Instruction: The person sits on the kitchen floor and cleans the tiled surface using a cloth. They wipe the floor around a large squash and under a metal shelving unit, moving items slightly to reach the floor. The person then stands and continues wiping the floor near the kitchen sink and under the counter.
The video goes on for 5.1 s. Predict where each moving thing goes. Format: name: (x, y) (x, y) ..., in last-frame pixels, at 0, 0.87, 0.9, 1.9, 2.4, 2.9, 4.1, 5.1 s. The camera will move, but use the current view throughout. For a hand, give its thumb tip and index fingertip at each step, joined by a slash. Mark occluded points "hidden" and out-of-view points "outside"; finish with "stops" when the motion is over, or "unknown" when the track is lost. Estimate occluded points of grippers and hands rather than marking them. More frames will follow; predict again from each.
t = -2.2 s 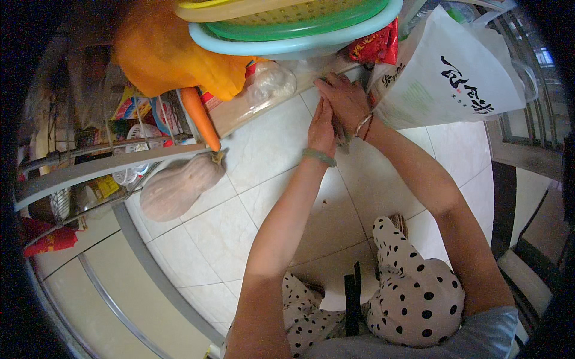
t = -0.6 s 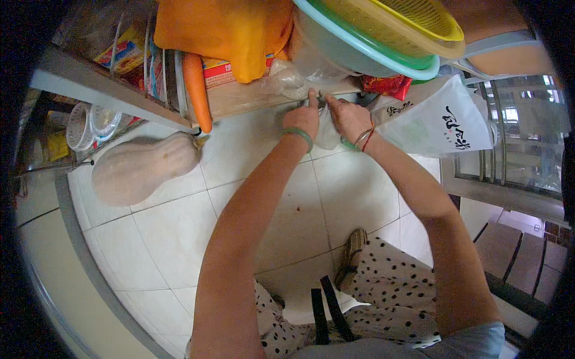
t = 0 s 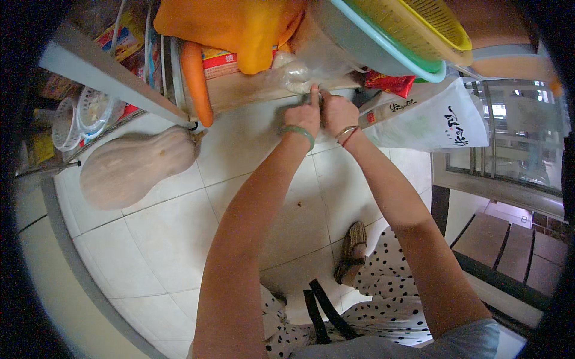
gray cleaning cloth: (322, 126) (324, 123) (324, 123) (322, 122) (324, 115) (327, 113) (312, 119) (315, 120)
left hand: (311, 112)/(310, 84) (313, 112)/(311, 86) (312, 112)/(310, 86) (310, 112)/(310, 85) (308, 113)/(310, 84) (309, 112)/(309, 84) (305, 88)/(307, 80) (313, 88)/(314, 82)
right hand: (323, 105)/(322, 93) (322, 98)/(324, 93) (322, 98)/(324, 93) (324, 100)/(325, 99) (331, 104)/(329, 96) (339, 99)/(335, 86) (328, 106)/(328, 96) (332, 101)/(331, 94)

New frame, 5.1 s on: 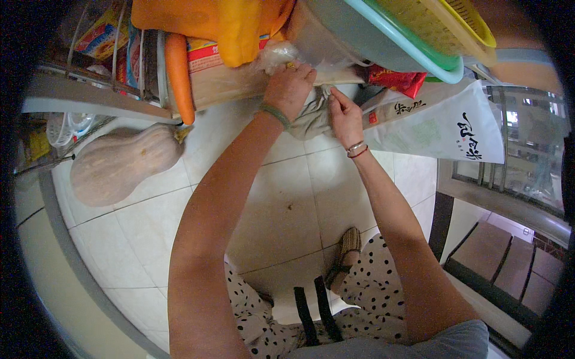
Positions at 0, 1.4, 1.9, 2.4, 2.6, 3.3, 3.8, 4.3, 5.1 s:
gray cleaning cloth: (314, 117) (309, 121) (322, 112) (315, 116) (317, 121) (318, 116) (325, 107) (322, 110) (332, 110)
left hand: (312, 82)/(313, 76) (312, 75)/(309, 72) (307, 72)/(306, 73) (305, 96)/(310, 79) (308, 97)/(312, 80) (309, 97)/(310, 80) (306, 99)/(310, 79) stops
right hand: (333, 98)/(333, 89) (314, 104)/(317, 85) (339, 104)/(337, 84) (331, 106)/(327, 88) (322, 100)/(322, 86) (322, 99)/(319, 86) (344, 99)/(348, 84) (332, 100)/(330, 83) (350, 83)/(353, 84)

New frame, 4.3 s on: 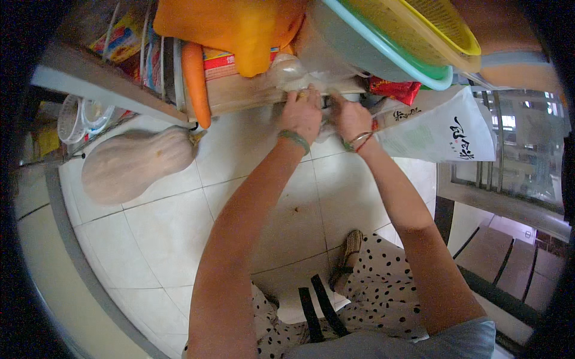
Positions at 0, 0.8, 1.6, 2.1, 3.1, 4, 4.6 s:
gray cleaning cloth: (327, 118) (336, 118) (324, 113) (342, 149) (290, 147) (272, 183) (306, 158)
left hand: (315, 108)/(314, 90) (312, 112)/(318, 92) (309, 112)/(314, 95) (314, 138)/(314, 133) (251, 177)/(251, 167) (222, 178)/(224, 170) (276, 201)/(276, 190)
right hand: (336, 109)/(334, 93) (352, 92)/(356, 93) (325, 107)/(325, 98) (354, 135)/(350, 111) (299, 156)/(287, 147) (275, 205)/(260, 214) (321, 171)/(308, 162)

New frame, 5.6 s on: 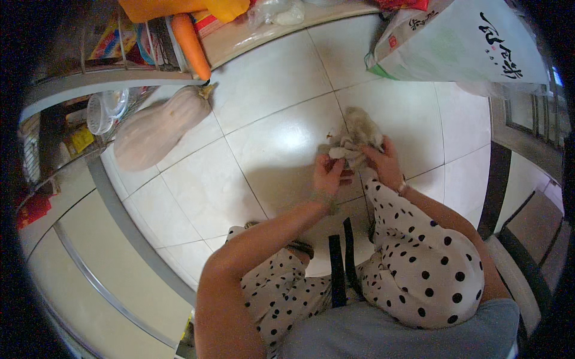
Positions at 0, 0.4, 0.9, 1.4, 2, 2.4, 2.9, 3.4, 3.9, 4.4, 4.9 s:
gray cleaning cloth: (358, 139) (338, 171) (338, 145) (334, 134) (326, 134) (394, 117) (344, 123) (333, 127) (345, 119) (345, 144) (341, 154)
left hand: (340, 160)/(338, 160) (314, 175)/(308, 176) (327, 143)/(321, 140) (325, 145)/(326, 133) (313, 143)/(318, 139) (289, 184)/(293, 180) (319, 186)/(322, 183) (286, 218)/(289, 212) (282, 251)/(286, 236) (288, 252)/(281, 237) (288, 241)/(271, 238)
right hand: (362, 149)/(366, 137) (370, 169)/(373, 164) (344, 154)/(354, 132) (333, 154)/(343, 119) (330, 148)/(322, 127) (390, 127)/(393, 113) (347, 130)/(346, 115) (340, 143)/(328, 124) (345, 129)/(340, 112) (346, 152)/(343, 131) (348, 169)/(337, 148)

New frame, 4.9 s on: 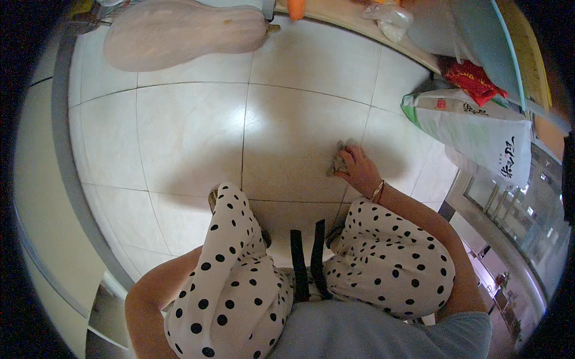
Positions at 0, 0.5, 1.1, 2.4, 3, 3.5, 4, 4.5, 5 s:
gray cleaning cloth: (341, 158) (300, 119) (297, 118) hidden hidden hidden hidden hidden hidden
left hand: (242, 220)/(221, 211) (255, 220)/(229, 224) (261, 212)/(239, 226) unknown
right hand: (338, 173)/(341, 152) (300, 126)/(298, 112) (296, 128)/(292, 105) unknown

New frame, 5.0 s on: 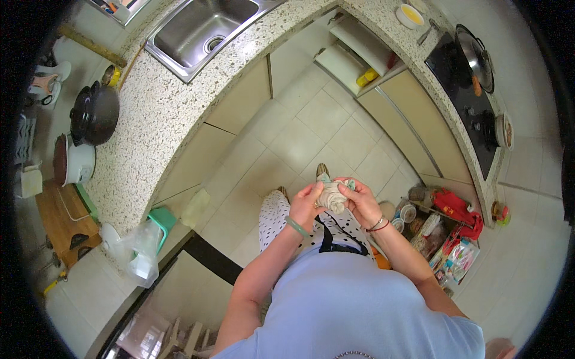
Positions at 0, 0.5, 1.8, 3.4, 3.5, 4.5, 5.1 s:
gray cleaning cloth: (332, 195) (359, 151) (143, 255) (130, 275) (131, 275) (306, 114) (323, 126)
left hand: (319, 184)/(325, 183) (337, 142)/(341, 138) (139, 269)/(137, 254) (114, 285)/(113, 280) (114, 285)/(114, 281) (275, 118)/(275, 118) (315, 123)/(311, 125)
right hand: (342, 186)/(335, 182) (376, 139)/(365, 138) (156, 215)/(151, 211) (178, 186)/(180, 190) (177, 186)/(179, 190) (313, 111)/(308, 114) (331, 122)/(331, 125)

